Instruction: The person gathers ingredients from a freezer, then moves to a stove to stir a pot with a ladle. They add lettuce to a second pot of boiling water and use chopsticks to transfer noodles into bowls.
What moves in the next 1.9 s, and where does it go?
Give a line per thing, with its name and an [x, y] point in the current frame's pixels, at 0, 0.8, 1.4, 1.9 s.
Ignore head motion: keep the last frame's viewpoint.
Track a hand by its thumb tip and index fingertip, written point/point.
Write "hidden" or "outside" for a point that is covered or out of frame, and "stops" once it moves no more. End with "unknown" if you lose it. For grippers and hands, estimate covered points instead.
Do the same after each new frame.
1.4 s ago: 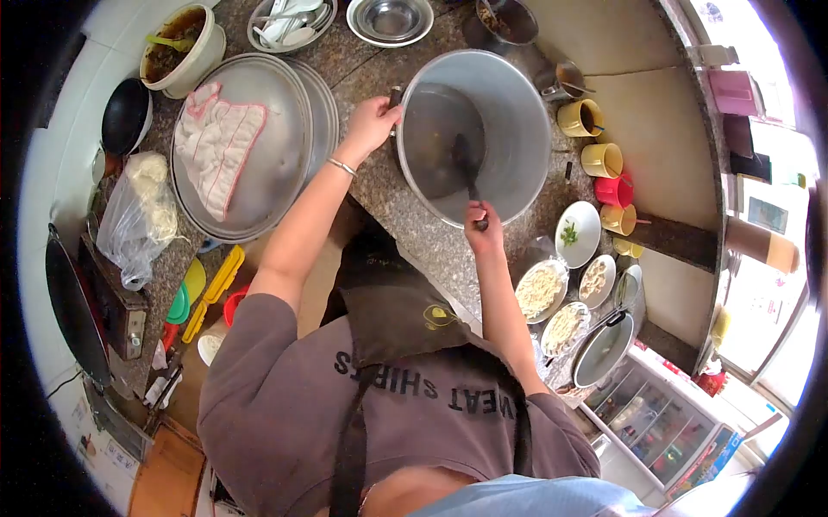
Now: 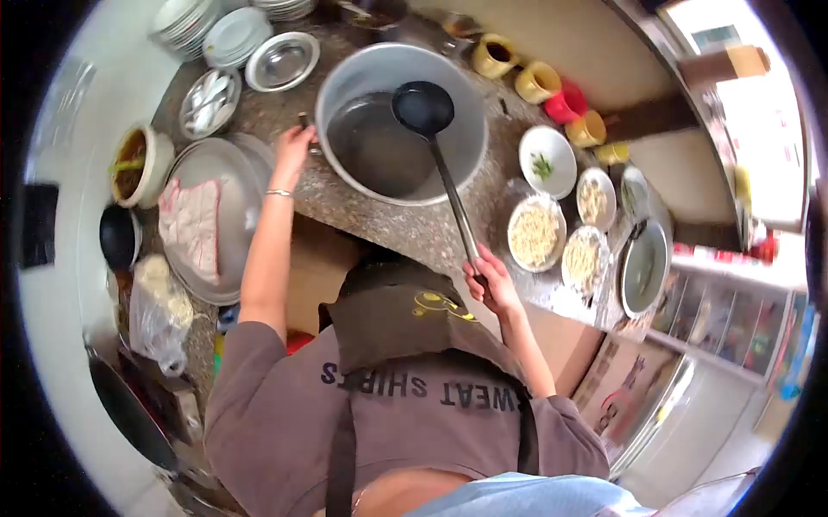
long black ladle: [442, 168] [575, 300] [488, 180] [425, 173]
right hand: [479, 260]/[472, 243] [535, 384]/[554, 368] [494, 283]/[500, 260] [443, 185]/[438, 191]

